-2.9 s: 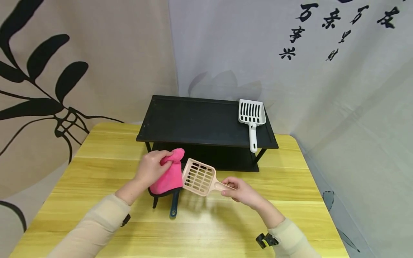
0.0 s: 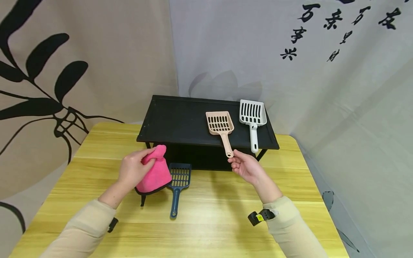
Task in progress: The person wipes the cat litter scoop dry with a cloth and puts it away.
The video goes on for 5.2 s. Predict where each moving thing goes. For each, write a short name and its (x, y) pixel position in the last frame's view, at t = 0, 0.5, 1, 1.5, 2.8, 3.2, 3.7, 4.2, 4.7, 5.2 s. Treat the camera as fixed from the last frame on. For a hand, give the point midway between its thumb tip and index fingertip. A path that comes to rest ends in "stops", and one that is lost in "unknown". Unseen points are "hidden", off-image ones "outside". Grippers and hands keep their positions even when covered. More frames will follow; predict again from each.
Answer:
pink cloth with black trim: (156, 173) (153, 174) (151, 175) (150, 175) (148, 175) (149, 176) (148, 177) (148, 177) (152, 176) (167, 183)
peach cat litter scoop: (221, 128) (221, 125) (225, 122) stops
blue cat litter scoop: (178, 183) (178, 183) (178, 183) (178, 183) (178, 183) (178, 183) (173, 173) (180, 175) (188, 182) (196, 180)
left hand: (151, 154) (148, 155) (146, 156) (145, 156) (143, 157) (144, 158) (143, 159) (144, 158) (149, 158) (169, 165)
right hand: (229, 152) (223, 150) (224, 147) (226, 146) (186, 185) (177, 194) (175, 194) (186, 190) (195, 193) (198, 192)

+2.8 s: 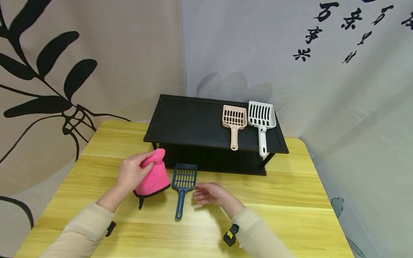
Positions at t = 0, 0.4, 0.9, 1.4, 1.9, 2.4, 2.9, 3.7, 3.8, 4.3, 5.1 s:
pink cloth with black trim: (154, 176) (155, 177) (154, 178) (154, 178) (158, 177) (173, 185) (183, 194) (173, 186) (169, 185) (183, 188) (180, 187)
blue cat litter scoop: (183, 183) (183, 183) (183, 184) (191, 185) (197, 190) (200, 188) (202, 188) (204, 183) (205, 183) (201, 190) (200, 190)
left hand: (150, 157) (150, 158) (149, 159) (150, 159) (155, 158) (175, 167) (191, 187) (178, 177) (174, 173) (190, 175) (189, 177)
right hand: (192, 187) (183, 195) (180, 196) (191, 192) (201, 196) (204, 194) (202, 193) (211, 190) (212, 190) (205, 196) (206, 196)

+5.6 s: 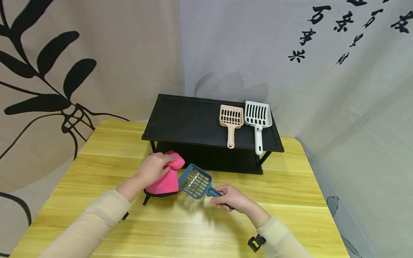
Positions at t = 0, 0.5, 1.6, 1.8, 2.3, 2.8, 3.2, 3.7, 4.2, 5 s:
pink cloth with black trim: (165, 178) (163, 180) (176, 186) (173, 184) (167, 181) (187, 189) (185, 186) (178, 182) (175, 189) (165, 184)
blue cat litter scoop: (201, 185) (202, 181) (200, 184) (200, 184) (201, 181) (203, 184) (204, 182) (204, 180) (206, 178) (202, 176)
left hand: (169, 164) (166, 166) (183, 175) (178, 173) (171, 167) (193, 180) (191, 176) (181, 168) (178, 175) (167, 167)
right hand: (206, 199) (209, 194) (207, 192) (208, 193) (209, 192) (203, 192) (204, 191) (208, 191) stops

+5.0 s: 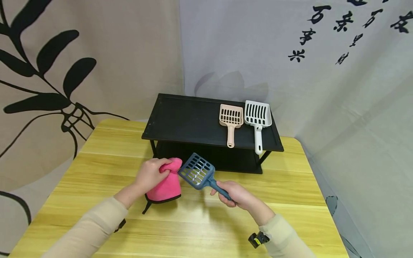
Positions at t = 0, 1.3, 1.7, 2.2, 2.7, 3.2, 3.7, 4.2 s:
pink cloth with black trim: (165, 183) (155, 179) (155, 180) (154, 179) (155, 180) (152, 180) stops
blue cat litter scoop: (202, 176) (194, 144) (199, 135) (200, 132) (201, 129) (202, 123) (202, 122) (201, 120)
left hand: (167, 166) (152, 161) (152, 162) (151, 162) (151, 162) (149, 162) stops
right hand: (210, 189) (207, 159) (204, 149) (204, 150) (204, 150) (202, 143) stops

